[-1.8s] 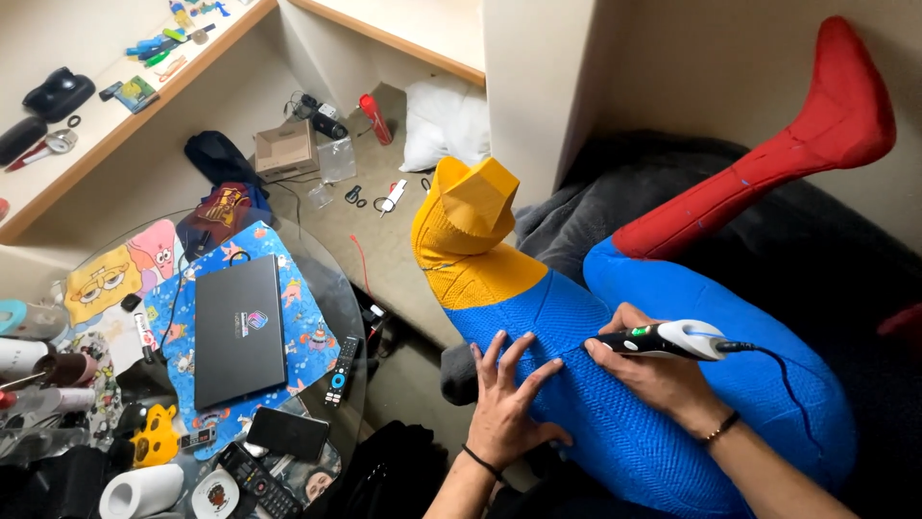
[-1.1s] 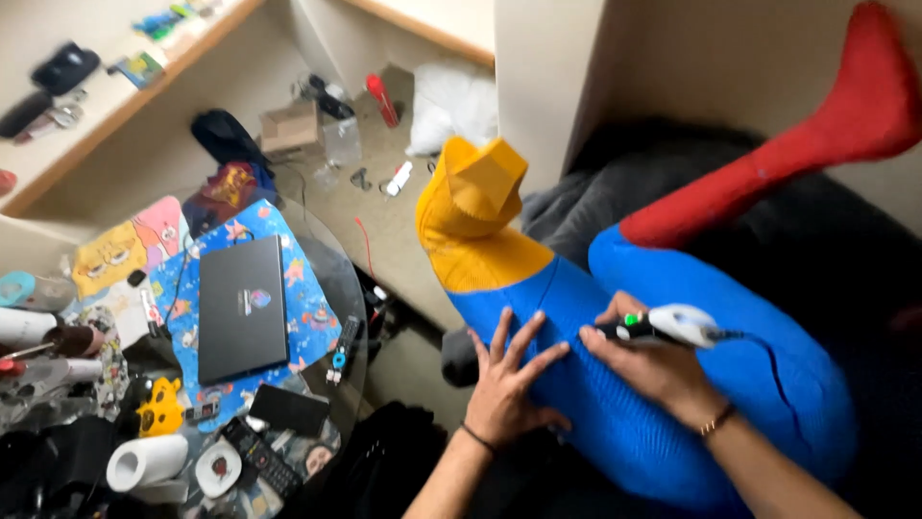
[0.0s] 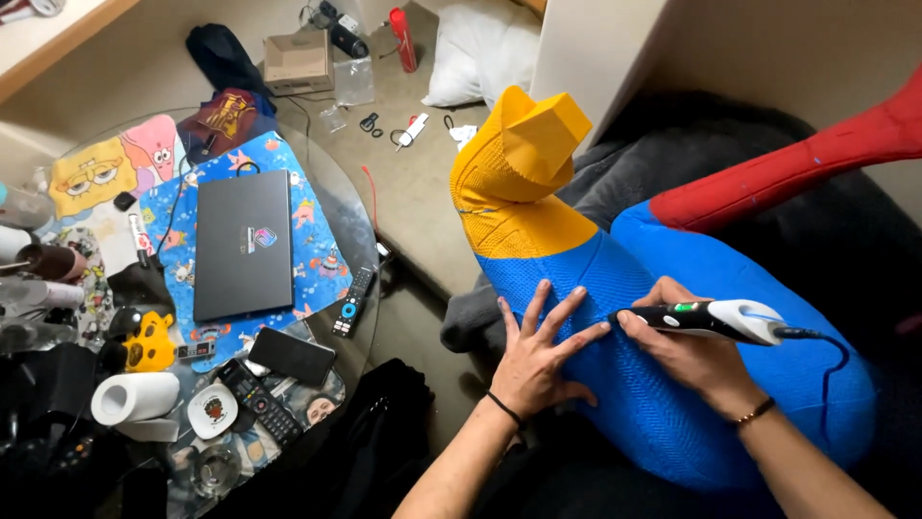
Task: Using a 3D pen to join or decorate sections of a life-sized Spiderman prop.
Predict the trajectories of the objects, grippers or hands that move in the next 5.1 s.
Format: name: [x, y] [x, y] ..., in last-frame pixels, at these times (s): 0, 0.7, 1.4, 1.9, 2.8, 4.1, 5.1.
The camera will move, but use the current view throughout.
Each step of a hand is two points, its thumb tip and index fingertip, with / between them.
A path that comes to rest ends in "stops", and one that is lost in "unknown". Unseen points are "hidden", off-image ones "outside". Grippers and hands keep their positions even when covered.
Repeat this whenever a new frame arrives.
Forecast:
black and white 3D pen: [706, 319] [723, 313] [700, 334] [688, 345] [726, 324] [723, 307] [698, 320]
right hand: [620, 319]/[640, 320] [636, 306]/[651, 310] [620, 317]/[639, 319] [614, 323]/[637, 318] [639, 305]/[656, 306] [636, 301]/[652, 307] [619, 314]/[639, 316]

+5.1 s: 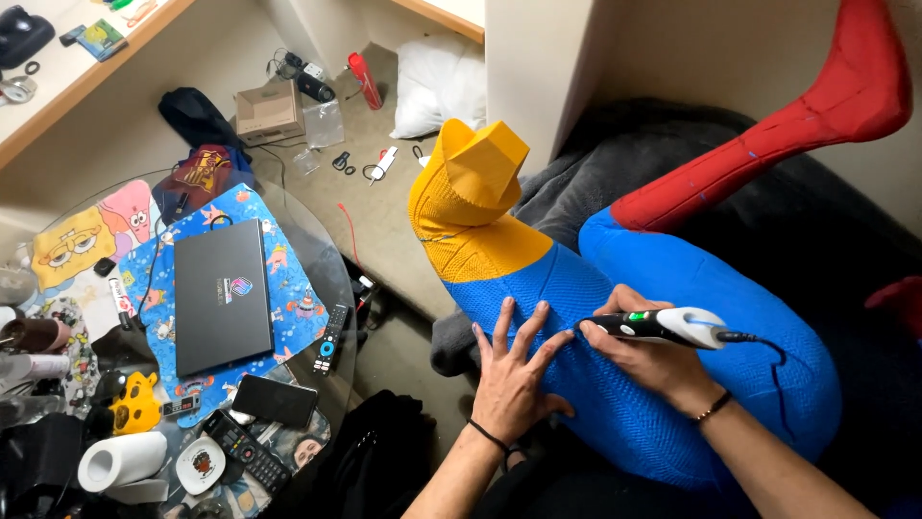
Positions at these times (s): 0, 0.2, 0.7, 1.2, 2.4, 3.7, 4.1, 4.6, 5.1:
black and white 3D pen: [658, 327] [670, 325] [687, 311] [682, 321] [678, 330] [706, 316] [705, 319] [698, 313] [701, 308]
left hand: [568, 417]/[573, 333] [567, 419]/[580, 326] [563, 420]/[586, 329] [567, 419]/[584, 331] [568, 415]/[580, 329] [563, 421]/[587, 328] [564, 419]/[593, 325] stops
right hand: [583, 329]/[604, 328] [591, 325]/[610, 326] [606, 311]/[622, 318] [601, 317]/[618, 321] [599, 319]/[616, 322] [625, 303]/[638, 311] [623, 309]/[635, 315] [617, 310]/[630, 317] [620, 302]/[633, 309]

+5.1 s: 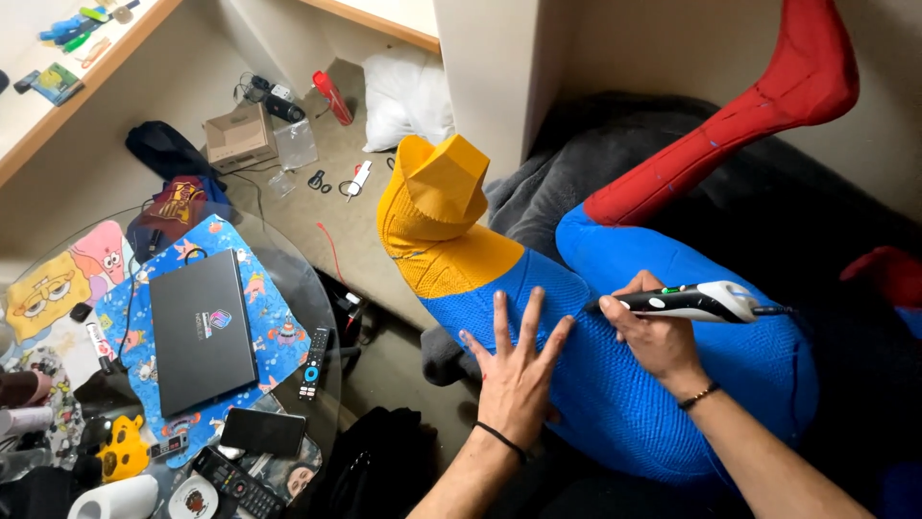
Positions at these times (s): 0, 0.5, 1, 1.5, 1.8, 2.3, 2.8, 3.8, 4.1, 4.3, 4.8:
black and white 3D pen: [681, 301] [679, 298] [663, 281] [656, 272] [660, 267] [671, 275] [669, 292] [677, 291] [679, 298] [679, 304] [673, 317]
right hand: [603, 299]/[616, 306] [600, 294]/[615, 303] [592, 298]/[613, 302] [588, 294]/[612, 299] [592, 289]/[615, 294] [596, 287]/[617, 296] [591, 303]/[610, 308] [599, 293]/[617, 303] [599, 296]/[617, 306] [598, 302]/[617, 310] [593, 315]/[609, 319]

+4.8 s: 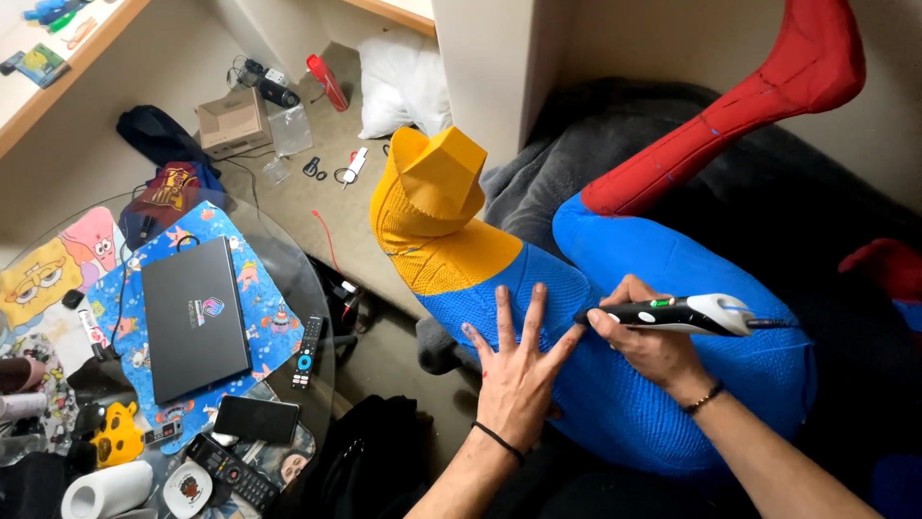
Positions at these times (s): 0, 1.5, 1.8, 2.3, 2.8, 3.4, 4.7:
black and white 3D pen: [673, 314] [666, 329] [685, 336] [892, 428] [824, 432] [860, 410] [879, 361]
blue, red and yellow Spiderman legs prop: [618, 340] [618, 338] [612, 336] [626, 322] [619, 321] [659, 332] [712, 339]
left hand: [554, 411]/[584, 326] [558, 413]/[524, 319] [515, 290]/[426, 231] [453, 222]/[402, 133] [453, 226]/[418, 151] [540, 178]/[467, 78] [595, 179]/[501, 89]
right hand: [591, 313]/[608, 317] [586, 317]/[604, 317] [605, 325]/[622, 323] [858, 362]/[867, 359] [803, 369]/[786, 359] [828, 374]/[833, 371] [757, 332]/[762, 340]

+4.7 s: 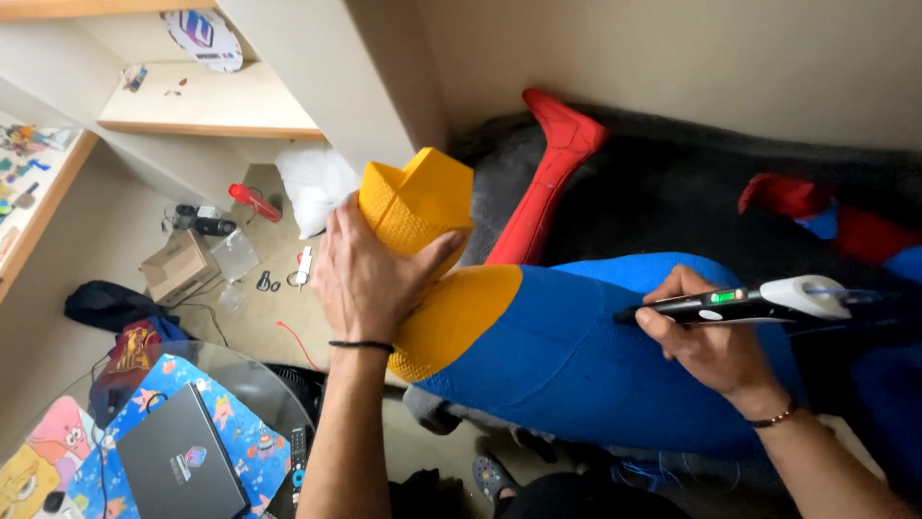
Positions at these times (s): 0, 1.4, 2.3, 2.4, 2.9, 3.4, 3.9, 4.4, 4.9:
black and white 3D pen: [742, 304] [739, 318] [747, 316] [744, 320] [735, 339] [734, 360] [743, 375] [745, 387] [731, 398]
blue, red and yellow Spiderman legs prop: [612, 332] [615, 335] [616, 335] [616, 336] [615, 330] [610, 335] [636, 338] stops
left hand: [457, 237]/[358, 194] [565, 324]/[543, 298] [566, 322]/[545, 296] [568, 321]/[545, 295] [570, 311]/[549, 288] [574, 312]/[549, 290] [593, 312]/[572, 294] [592, 312]/[572, 294] [603, 332]/[574, 291]
right hand: [645, 313]/[657, 317] [641, 319]/[657, 328] [645, 319]/[662, 331] [644, 322]/[660, 332] [634, 328]/[651, 335] [633, 340]/[654, 340] [645, 364]/[669, 361] [643, 375]/[663, 374] [631, 378]/[652, 378]

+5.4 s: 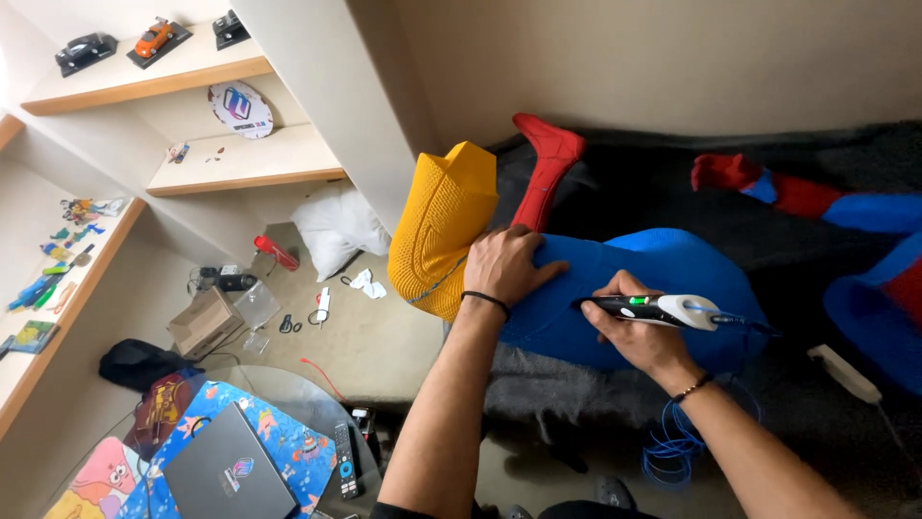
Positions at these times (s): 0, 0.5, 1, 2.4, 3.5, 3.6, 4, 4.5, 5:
black and white 3D pen: [651, 308] [651, 312] [663, 303] [657, 296] [642, 296] [640, 292] [643, 279] [665, 273] [671, 284]
right hand: [582, 304]/[600, 306] [580, 309]/[598, 312] [591, 298]/[605, 303] [584, 299]/[603, 302] [574, 306]/[595, 310] [575, 304]/[595, 307] [579, 297]/[598, 303] [595, 285]/[610, 294] [599, 286]/[614, 295]

